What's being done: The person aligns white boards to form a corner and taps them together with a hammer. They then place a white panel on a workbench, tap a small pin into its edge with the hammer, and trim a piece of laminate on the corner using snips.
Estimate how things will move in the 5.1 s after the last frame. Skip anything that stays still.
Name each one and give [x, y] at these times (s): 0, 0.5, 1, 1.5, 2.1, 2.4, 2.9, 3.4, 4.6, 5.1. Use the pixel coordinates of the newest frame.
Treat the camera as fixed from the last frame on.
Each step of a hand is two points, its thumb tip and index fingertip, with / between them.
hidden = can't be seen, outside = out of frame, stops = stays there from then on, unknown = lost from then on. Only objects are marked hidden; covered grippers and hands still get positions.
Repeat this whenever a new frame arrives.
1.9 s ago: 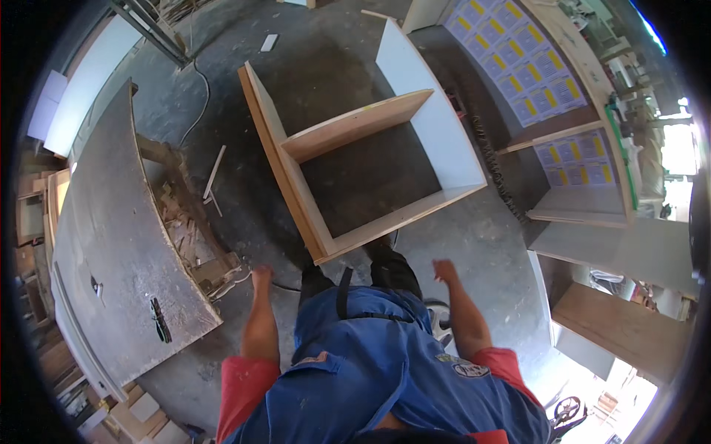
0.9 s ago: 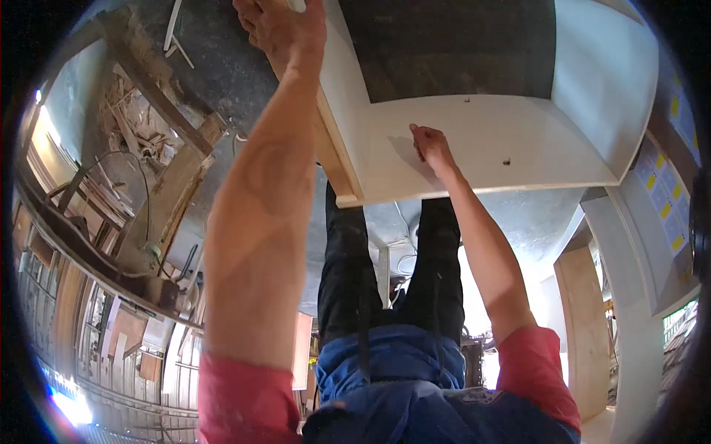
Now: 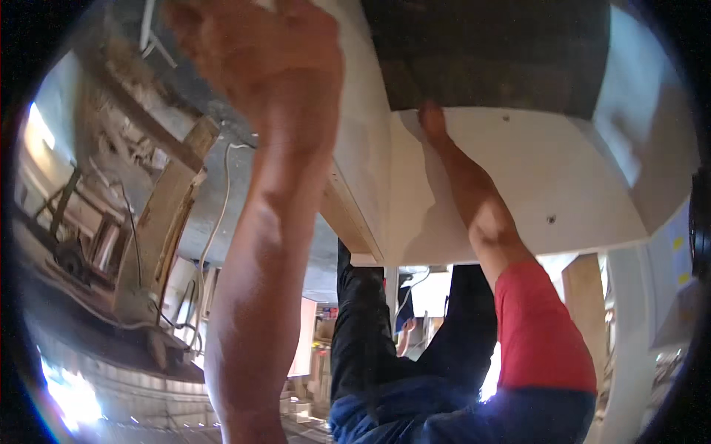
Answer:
wood and white cabinet frame: [467, 78] [512, 97] [521, 115] [518, 122] [506, 119] [491, 105] [512, 110] [508, 119] [482, 132] [507, 135]
white side panel: [517, 183] [517, 183] [517, 183] [517, 183] [517, 183] [517, 183] [517, 183] [517, 183] [506, 194] [507, 196]
right hand: [413, 92]/[417, 91] [421, 93]/[415, 101] [423, 90]/[416, 97] [433, 28]/[421, 38] [425, 48]/[421, 62] [434, 123]/[437, 127] [412, 126]/[414, 125] [417, 102]/[408, 121] [405, 260]/[401, 234] [412, 240]/[412, 224]

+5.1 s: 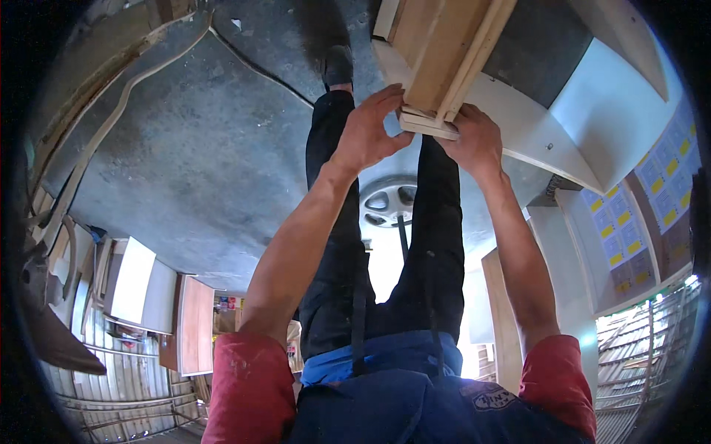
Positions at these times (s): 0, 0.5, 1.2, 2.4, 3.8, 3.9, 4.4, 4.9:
wood and white cabinet frame: [528, 67] [536, 63] [562, 52] [541, 53] [535, 59] [534, 62] [544, 81] [537, 94]
white side panel: [511, 122] [515, 123] [510, 129] [483, 120] [516, 134] [514, 136] [511, 129] [518, 130]
left hand: [402, 123]/[409, 96] [402, 121]/[410, 98] [381, 192]/[371, 174] [412, 81]/[420, 80] [424, 93]/[424, 84] [423, 93]/[421, 84] [414, 91]/[407, 82] [411, 91]/[405, 82]
right hand: [440, 131]/[443, 112] [437, 130]/[446, 114] [436, 115]/[449, 98] [501, 13]/[482, 6] [457, 126]/[465, 104] [446, 138]/[457, 112] [439, 132]/[447, 115] [439, 133]/[442, 114]

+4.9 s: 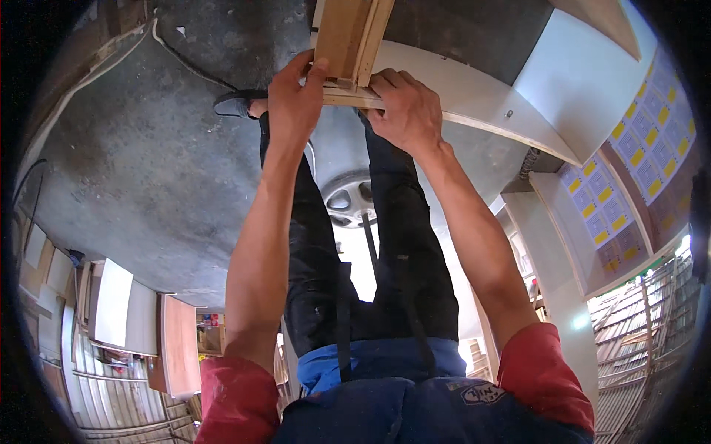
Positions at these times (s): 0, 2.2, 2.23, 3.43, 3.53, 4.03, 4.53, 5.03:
wood and white cabinet frame: [478, 44] [456, 0] outside [499, 15] [491, 21] [460, 2] outside outside
white side panel: [467, 94] [468, 89] [468, 89] [468, 89] [468, 89] [468, 89] [469, 101] [419, 104]
left hand: [327, 61]/[326, 56] [343, 78]/[314, 60] [339, 79]/[308, 60] [357, 70]/[333, 50] [352, 64]/[336, 49] [343, 68]/[334, 66] [339, 120]/[330, 75] [337, 107]/[340, 87]
right hand: [370, 106]/[371, 84] outside outside [413, 33]/[409, 49] [405, 44]/[408, 56] [403, 49]/[403, 67] [323, 24]/[327, 4] [306, 15]/[337, 13]

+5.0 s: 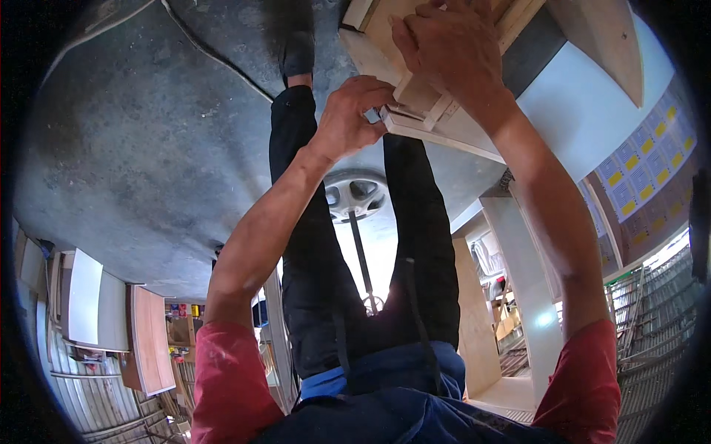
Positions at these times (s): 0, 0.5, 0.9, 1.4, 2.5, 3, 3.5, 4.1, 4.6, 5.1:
wood and white cabinet frame: [528, 67] [512, 63] [507, 59] [504, 56] [564, 73] [631, 98] [597, 76] stops
left hand: [387, 120]/[395, 101] [383, 123]/[398, 106] [398, 136]/[400, 110] [412, 113]/[403, 112] [272, 111]/[289, 109] [323, 281]/[305, 260] [211, 306]/[203, 291] [183, 279]/[187, 275] [93, 273]/[97, 270] unknown
right hand: [399, 21]/[425, 28] [407, 20]/[433, 27] [407, 23]/[435, 31] [405, 22]/[431, 29] [397, 20]/[421, 29] [450, 55]/[450, 41] [308, 218]/[319, 197] [80, 156]/[91, 137] unknown

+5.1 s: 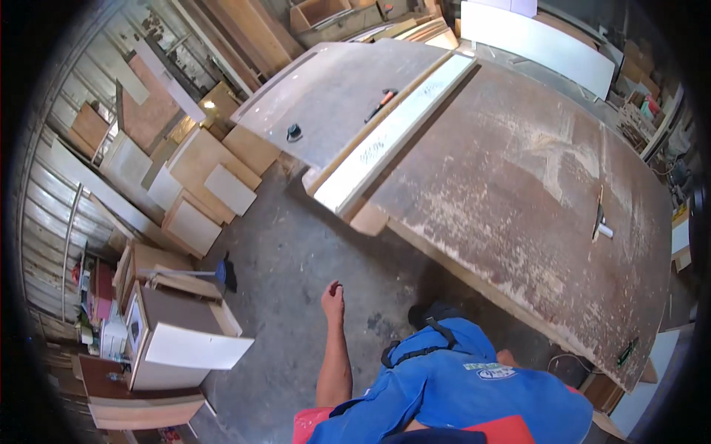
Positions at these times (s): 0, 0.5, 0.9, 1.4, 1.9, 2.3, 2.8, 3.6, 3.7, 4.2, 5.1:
claw hammer with orange and black handle: [381, 104] [381, 104] [381, 106] [396, 85] [594, 359] outside outside [613, 418] [608, 418] [600, 420] [599, 421]
left hand: [339, 287]/[337, 282] [345, 147]/[344, 144] [374, 121]/[371, 120] [395, 98]/[392, 101] [537, 321]/[539, 317] [549, 441]/[547, 439] [639, 388]/[642, 385] [636, 369]/[637, 366] stops
right hand: [492, 364]/[493, 362] [463, 296]/[461, 297] [372, 372]/[371, 374] [346, 349]/[344, 348] [468, 414]/[467, 412] outside outside [601, 423]/[595, 428] [596, 422]/[590, 427] [589, 424]/[585, 427] [592, 427]/[588, 431]

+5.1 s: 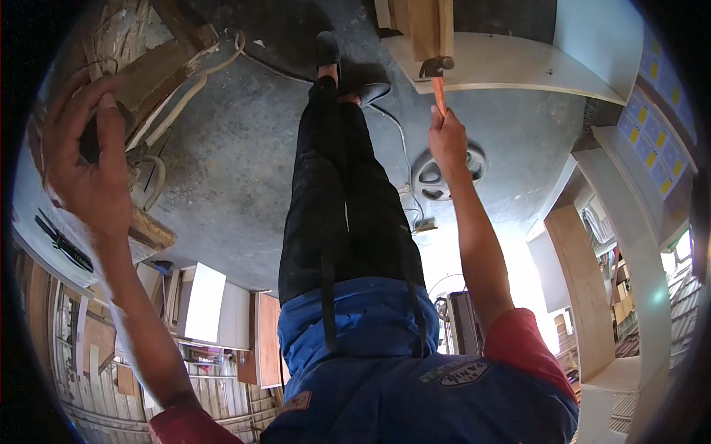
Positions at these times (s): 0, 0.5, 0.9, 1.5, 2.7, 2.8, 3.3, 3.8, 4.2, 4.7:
claw hammer with orange and black handle: [439, 97] [469, 134] [474, 180] [570, 178] [574, 91] [573, 89] [575, 102] [579, 103] [574, 100] [570, 95]
white side panel: [517, 64] [517, 64] [517, 64] [517, 64] [535, 75] [535, 78] [526, 84] stops
left hand: [102, 99]/[112, 78] [115, 92]/[115, 78] [119, 81]/[119, 79] [430, 8]/[422, 2] [577, 85]/[568, 71] [576, 86]/[568, 70] [577, 93]/[567, 79] [581, 96]/[572, 83] [579, 95]/[569, 82] [575, 97]/[568, 82]
right hand: [435, 107]/[438, 116] [467, 132]/[451, 148] [466, 202]/[464, 202] [564, 197]/[559, 190] unknown

